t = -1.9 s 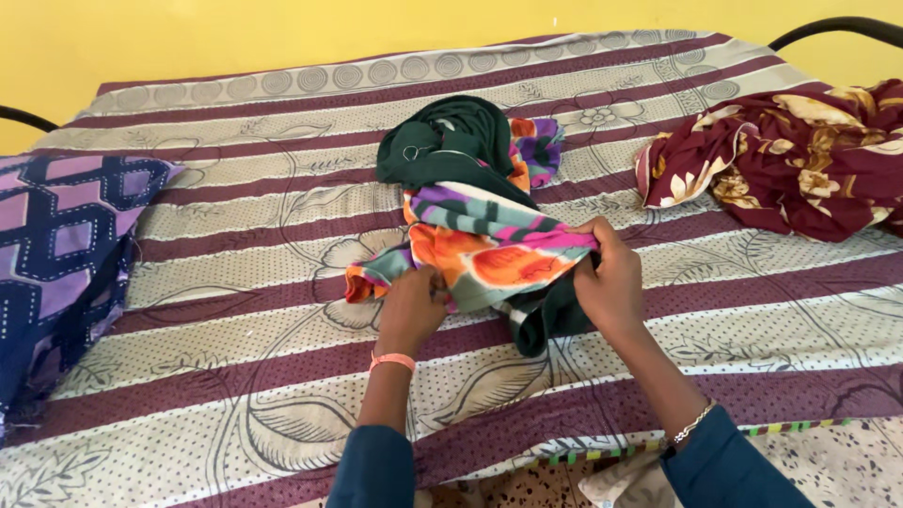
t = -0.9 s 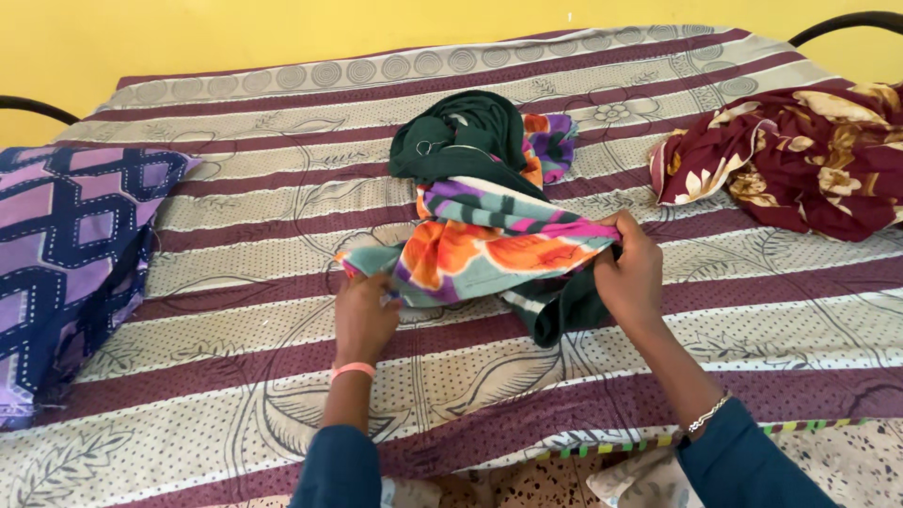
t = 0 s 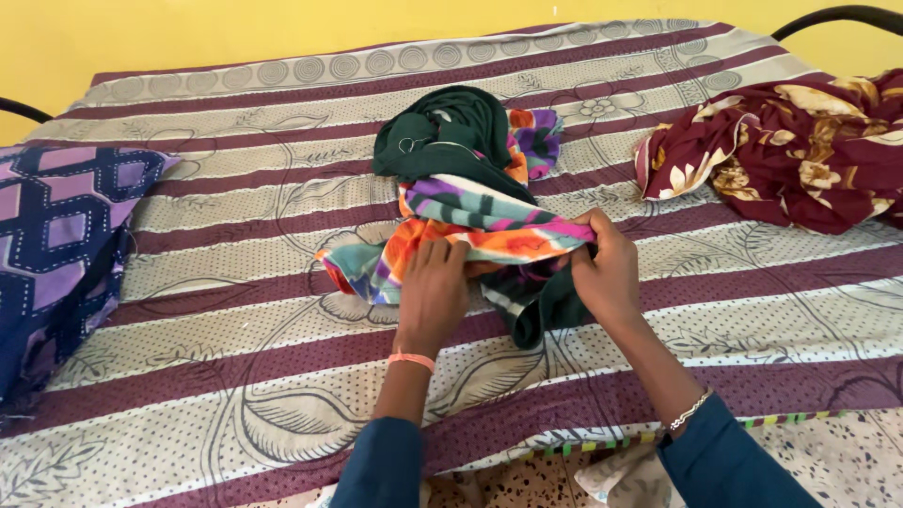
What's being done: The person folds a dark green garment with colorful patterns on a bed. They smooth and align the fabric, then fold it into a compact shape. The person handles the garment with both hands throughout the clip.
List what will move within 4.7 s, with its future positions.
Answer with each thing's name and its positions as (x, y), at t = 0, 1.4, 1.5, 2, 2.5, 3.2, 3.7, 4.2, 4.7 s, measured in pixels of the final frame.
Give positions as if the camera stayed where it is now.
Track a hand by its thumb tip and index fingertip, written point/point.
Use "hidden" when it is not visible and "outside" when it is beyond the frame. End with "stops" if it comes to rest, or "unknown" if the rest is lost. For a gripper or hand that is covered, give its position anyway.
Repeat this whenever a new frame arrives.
left hand: (463, 271)/(464, 251) (464, 311)/(488, 292) (470, 311)/(488, 294) (493, 279)/(468, 264) (490, 270)/(461, 267) (437, 270)/(435, 255) (411, 264)/(418, 253) (509, 271)/(512, 265) (469, 269)/(471, 239)
right hand: (580, 243)/(573, 229) (573, 245)/(566, 231) (573, 245)/(566, 231) (569, 247)/(561, 231) (566, 251)/(558, 234) (575, 246)/(567, 231) (533, 273)/(543, 254) (510, 281)/(508, 235) (514, 259)/(512, 257)

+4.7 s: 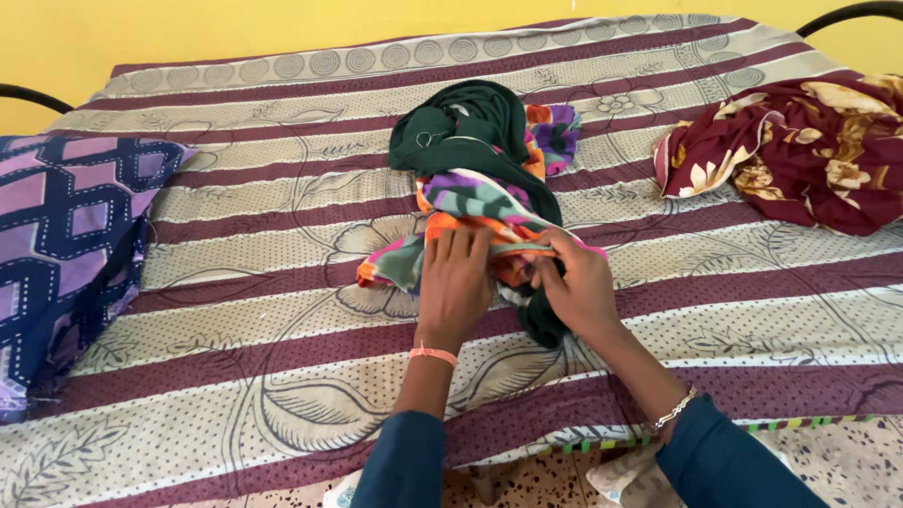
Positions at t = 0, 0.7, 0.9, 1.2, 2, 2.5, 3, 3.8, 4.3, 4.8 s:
left hand: (486, 263)/(489, 233) (404, 247)/(406, 215) (445, 246)/(454, 219) (504, 267)/(506, 248) (389, 251)/(403, 236) (468, 232)/(468, 234) (452, 244)/(436, 244) (387, 244)/(400, 247) (310, 271)/(313, 259) (319, 279)/(321, 269)
right hand: (533, 254)/(530, 252) (610, 208)/(613, 202) (556, 255)/(553, 198) (522, 283)/(523, 242) (556, 244)/(559, 239) (483, 312)/(498, 269) (500, 285)/(511, 265) (494, 288)/(512, 271) (545, 245)/(559, 241) (566, 232)/(584, 230)

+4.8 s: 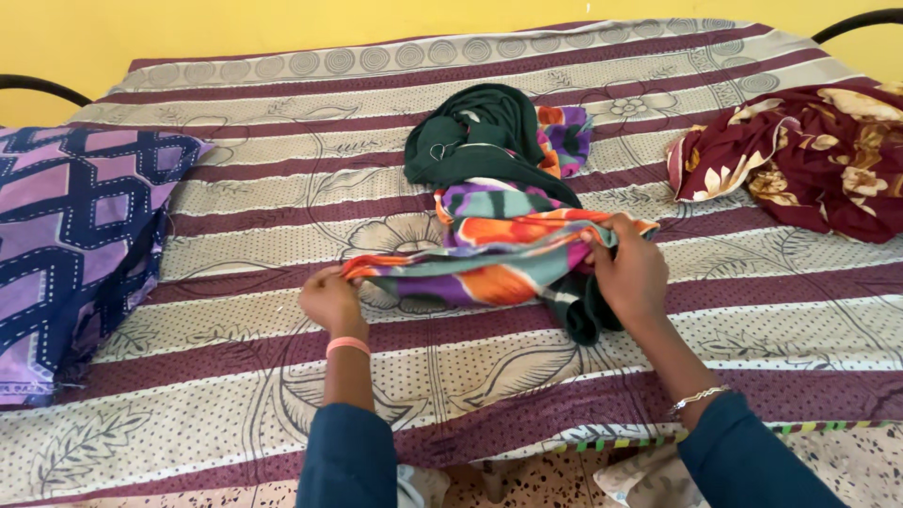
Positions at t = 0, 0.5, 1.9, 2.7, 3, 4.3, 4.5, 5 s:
dark green garment with colorful patterns: (502, 203) (498, 200) (523, 212) (520, 228) (522, 226) (542, 214) (515, 222) (450, 157)
left hand: (335, 274)/(337, 265) (346, 276)/(341, 270) (503, 286)/(460, 275) (375, 270)/(359, 271) (431, 234)/(416, 220) (352, 208)/(364, 211) (334, 209)/(352, 213) (337, 226)/(323, 256)
right hand: (584, 233)/(602, 232) (574, 231)/(589, 228) (492, 251)/(526, 175) (633, 215)/(655, 221) (588, 197)/(614, 178) (634, 171)/(626, 162) (606, 149)/(605, 122) (559, 126)/(595, 159)

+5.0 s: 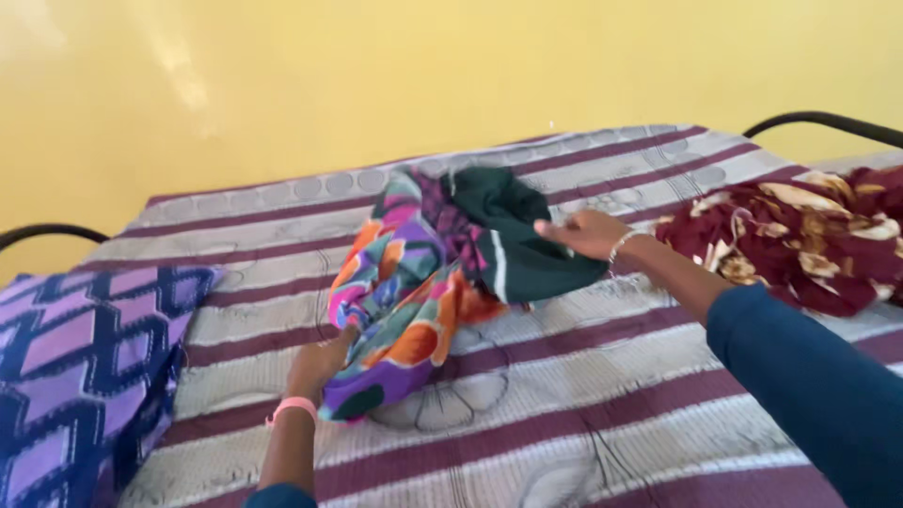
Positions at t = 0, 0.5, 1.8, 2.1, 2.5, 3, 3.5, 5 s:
dark green garment with colorful patterns: (449, 261) (467, 308) (493, 330) (490, 332) (498, 343) (491, 322) stops
left hand: (352, 330)/(338, 358) (320, 380)/(315, 392) (303, 491)/(303, 478) (344, 486)/(343, 477) (455, 442)/(436, 434) (445, 428)/(437, 402) (500, 403)/(490, 376) (476, 417)/(465, 392)
right hand: (538, 231)/(574, 252) (701, 249)/(699, 237) (802, 405)/(759, 385) (734, 442)/(710, 380) (551, 469)/(538, 395) (525, 433)/(514, 391) (502, 407)/(501, 371) (570, 356)/(573, 334)

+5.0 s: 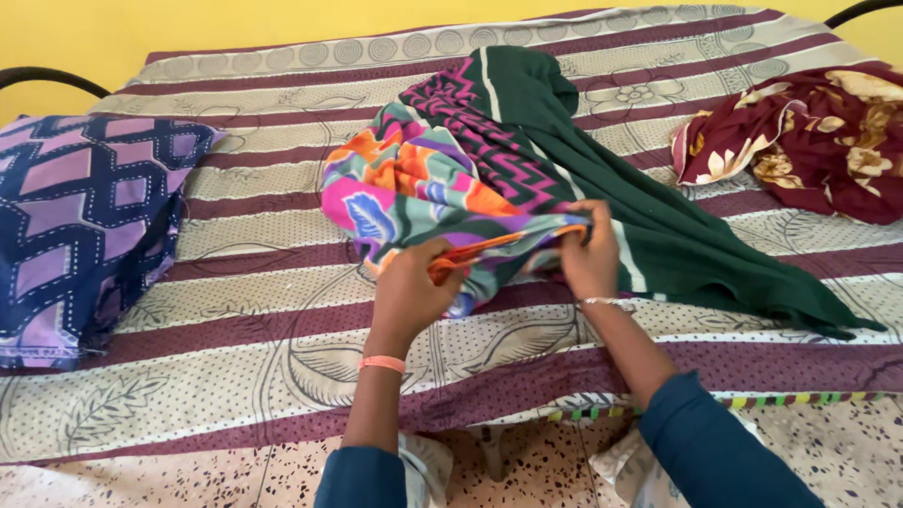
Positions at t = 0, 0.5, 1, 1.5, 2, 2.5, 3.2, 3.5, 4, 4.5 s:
left hand: (460, 272)/(451, 249) (489, 258)/(470, 217) (483, 236)/(480, 225) (493, 272)/(485, 244) (468, 280)/(478, 258) (392, 278)/(402, 265) (376, 269)/(386, 259) (372, 245)/(374, 245) (458, 264)/(462, 255) (485, 256)/(476, 250)
right hand: (567, 227)/(574, 204) (500, 274)/(496, 234) (498, 261)/(514, 231) (550, 222)/(547, 228) (521, 244)/(529, 238) (520, 245)/(527, 240) (547, 225)/(554, 222) (565, 212)/(571, 216) (557, 225)/(555, 225) (508, 267)/(513, 263)

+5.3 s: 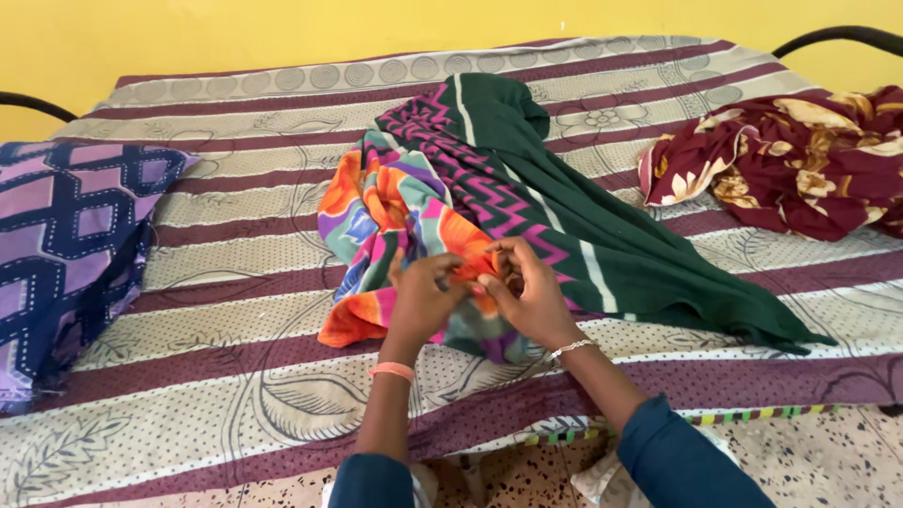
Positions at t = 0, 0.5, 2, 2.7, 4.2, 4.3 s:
left hand: (475, 287)/(462, 268) (445, 276)/(437, 260) (355, 231)/(361, 228) (330, 229)/(336, 225) (334, 232)/(338, 236) (338, 228)/(343, 239)
right hand: (483, 279)/(491, 254) (467, 319)/(477, 280) (507, 265)/(510, 256) (485, 279)/(495, 260) (497, 270)/(500, 259) (500, 268)/(502, 255)

